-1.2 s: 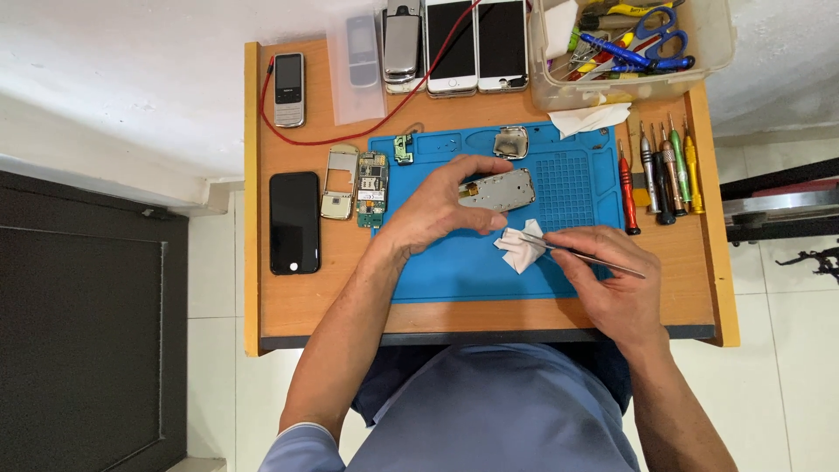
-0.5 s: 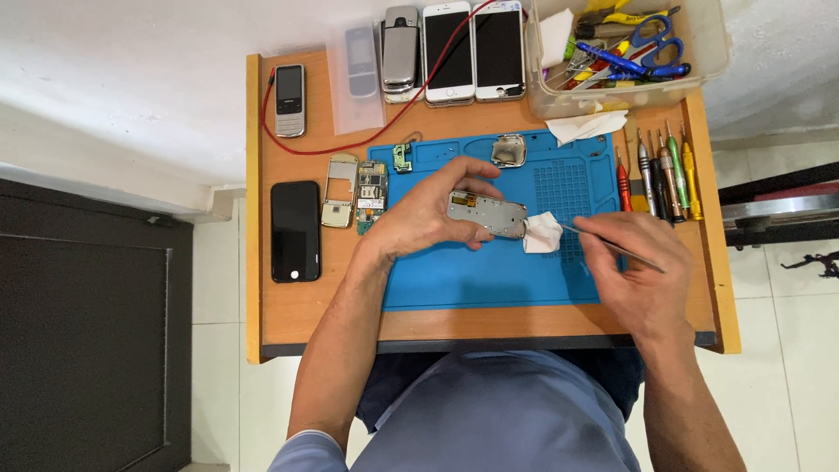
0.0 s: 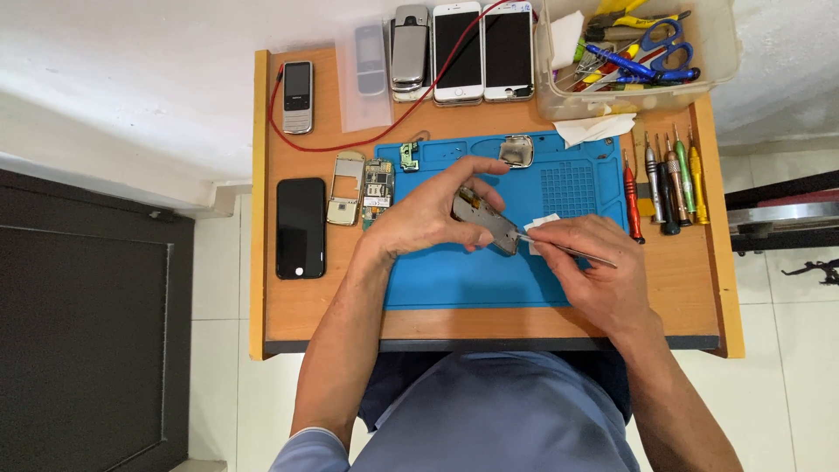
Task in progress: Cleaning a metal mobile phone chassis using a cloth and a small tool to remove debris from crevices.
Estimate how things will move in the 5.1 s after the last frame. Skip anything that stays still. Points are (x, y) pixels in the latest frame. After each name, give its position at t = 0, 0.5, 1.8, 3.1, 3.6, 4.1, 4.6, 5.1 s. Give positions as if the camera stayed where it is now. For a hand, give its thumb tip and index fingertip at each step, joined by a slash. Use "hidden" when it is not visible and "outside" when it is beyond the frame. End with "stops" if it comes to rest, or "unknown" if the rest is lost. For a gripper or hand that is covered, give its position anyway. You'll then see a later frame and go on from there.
metal phone chassis: (485, 220) (486, 204) (504, 200) (507, 207) stops
metal tweezers: (566, 249) (577, 267) (611, 241) (588, 213) (589, 211) (588, 208) (599, 205) (621, 224)
small crumpled white cloth: (540, 231) (540, 231) (545, 235) (534, 216) (533, 213) (533, 212) (533, 211) (540, 220)
left hand: (487, 244)/(506, 175) (504, 234)/(499, 155) (483, 237)/(525, 159) (471, 237)/(527, 181) (471, 237)/(528, 185) (473, 237)/(532, 182) (475, 238)/(532, 184) (468, 234)/(531, 177)
right hand: (536, 242)/(529, 240) (540, 256)/(536, 252) (582, 227)/(576, 221) (563, 200)/(555, 193) (559, 200)/(551, 194) (556, 201)/(549, 194) (558, 199)/(554, 192) (587, 210)/(582, 204)

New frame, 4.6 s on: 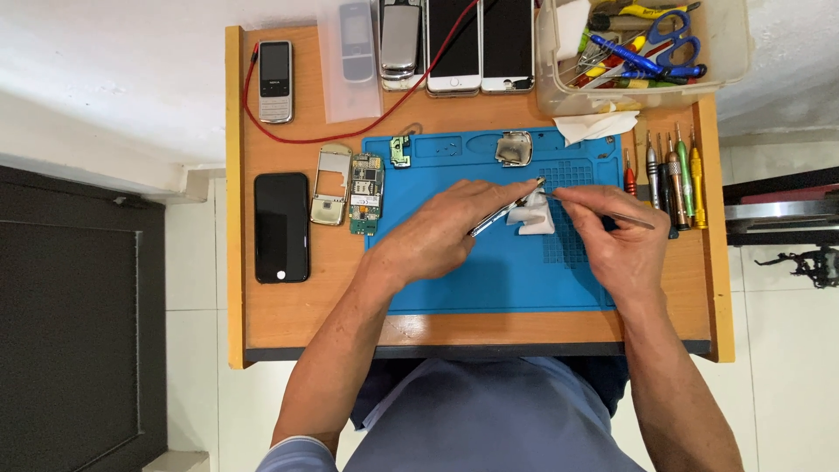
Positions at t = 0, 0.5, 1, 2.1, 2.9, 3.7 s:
metal tweezers: (603, 211) (625, 232) (586, 245) (573, 238) stops
small crumpled white cloth: (532, 214) (540, 225) (528, 231) (526, 225) stops
right hand: (560, 202)/(556, 196) (590, 216)/(585, 209) (549, 236)/(544, 226) (543, 222)/(534, 215) stops

